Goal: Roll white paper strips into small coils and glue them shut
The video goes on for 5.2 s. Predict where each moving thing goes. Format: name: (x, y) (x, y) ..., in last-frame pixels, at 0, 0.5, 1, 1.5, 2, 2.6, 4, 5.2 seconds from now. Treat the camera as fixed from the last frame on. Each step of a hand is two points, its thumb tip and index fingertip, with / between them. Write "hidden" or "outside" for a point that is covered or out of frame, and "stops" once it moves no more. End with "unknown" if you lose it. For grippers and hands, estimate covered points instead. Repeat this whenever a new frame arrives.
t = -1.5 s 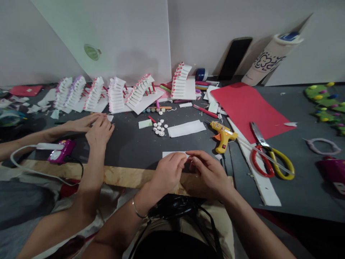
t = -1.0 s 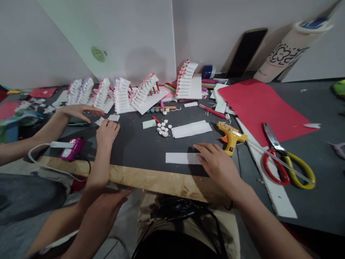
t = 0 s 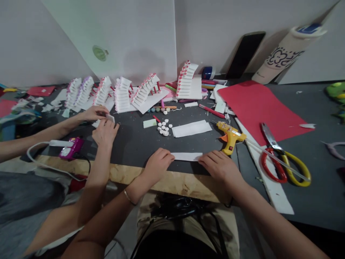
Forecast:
white paper strip: (187, 156) (184, 155) (183, 155) (182, 155) (182, 155) (182, 155) stops
left hand: (172, 159)/(173, 160) (170, 158)/(171, 160) (168, 158)/(167, 160) (166, 157)/(163, 160) (166, 156)/(163, 160) (165, 154)/(166, 152) (166, 153)/(166, 155) (165, 156)/(168, 156)
right hand: (201, 162)/(199, 163) (200, 161)/(199, 159) (201, 159)/(201, 160) (201, 156)/(203, 158) (200, 154)/(205, 158) (200, 151)/(205, 152) (192, 153)/(191, 155) (201, 158)/(190, 158)

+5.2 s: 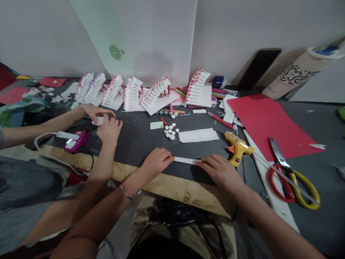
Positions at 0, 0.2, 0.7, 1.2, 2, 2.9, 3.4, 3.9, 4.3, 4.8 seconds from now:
white paper strip: (186, 160) (185, 163) (185, 162) (186, 163) (185, 163) (186, 162) (188, 160) (192, 159) (202, 142) (214, 133)
left hand: (170, 160)/(173, 160) (169, 162)/(170, 163) (169, 161)/(169, 163) (168, 160)/(166, 162) (175, 163)/(172, 165) (174, 159)/(174, 160) (174, 161)/(177, 163) (186, 160)/(186, 156) (193, 141)/(195, 146) (202, 134)/(204, 138)
right hand: (206, 166)/(195, 165) (205, 168)/(198, 166) (203, 166)/(202, 168) (203, 163)/(207, 167) (199, 167)/(199, 168) (199, 159)/(199, 161) (203, 161)/(202, 167) (206, 159)/(206, 166) (214, 144)/(215, 144) (204, 138)/(201, 137)

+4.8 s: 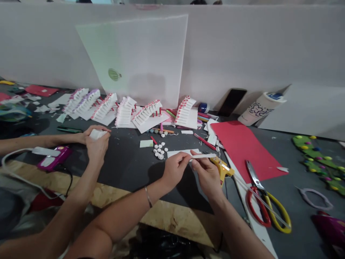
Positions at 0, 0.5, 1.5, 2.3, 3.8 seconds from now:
white paper strip: (201, 156) (210, 159) (214, 158) (217, 155) (187, 158)
left hand: (190, 157)/(192, 160) (191, 162)/(193, 164) (190, 158)/(189, 155) (199, 173)/(198, 174) (187, 156)/(182, 158)
right hand: (191, 161)/(189, 160) (205, 158)/(201, 159) (211, 157)/(208, 157) (215, 154)/(210, 156) (189, 168)/(189, 172)

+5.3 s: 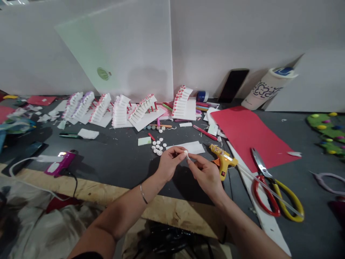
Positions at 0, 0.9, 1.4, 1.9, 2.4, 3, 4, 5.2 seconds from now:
left hand: (188, 155)/(183, 156) (188, 155)/(183, 156) (190, 155)/(187, 153) (190, 155)/(187, 154) (189, 159)/(193, 157) (189, 157)/(190, 156) stops
right hand: (188, 161)/(184, 157) (188, 161)/(185, 156) (190, 160)/(186, 155) (191, 158)/(187, 158) (190, 157)/(188, 160) stops

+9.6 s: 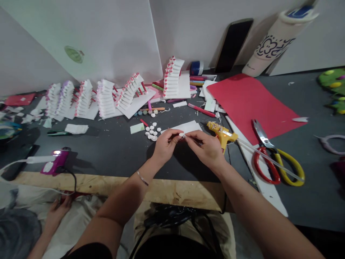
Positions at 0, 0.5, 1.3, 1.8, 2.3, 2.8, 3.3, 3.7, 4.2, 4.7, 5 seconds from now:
left hand: (181, 136)/(182, 134) (185, 139)/(184, 136) (184, 140)/(187, 136) (181, 137)/(183, 135) (187, 141)/(182, 139) (184, 140)/(185, 134) (183, 139)/(184, 136) (183, 139)/(181, 136) stops

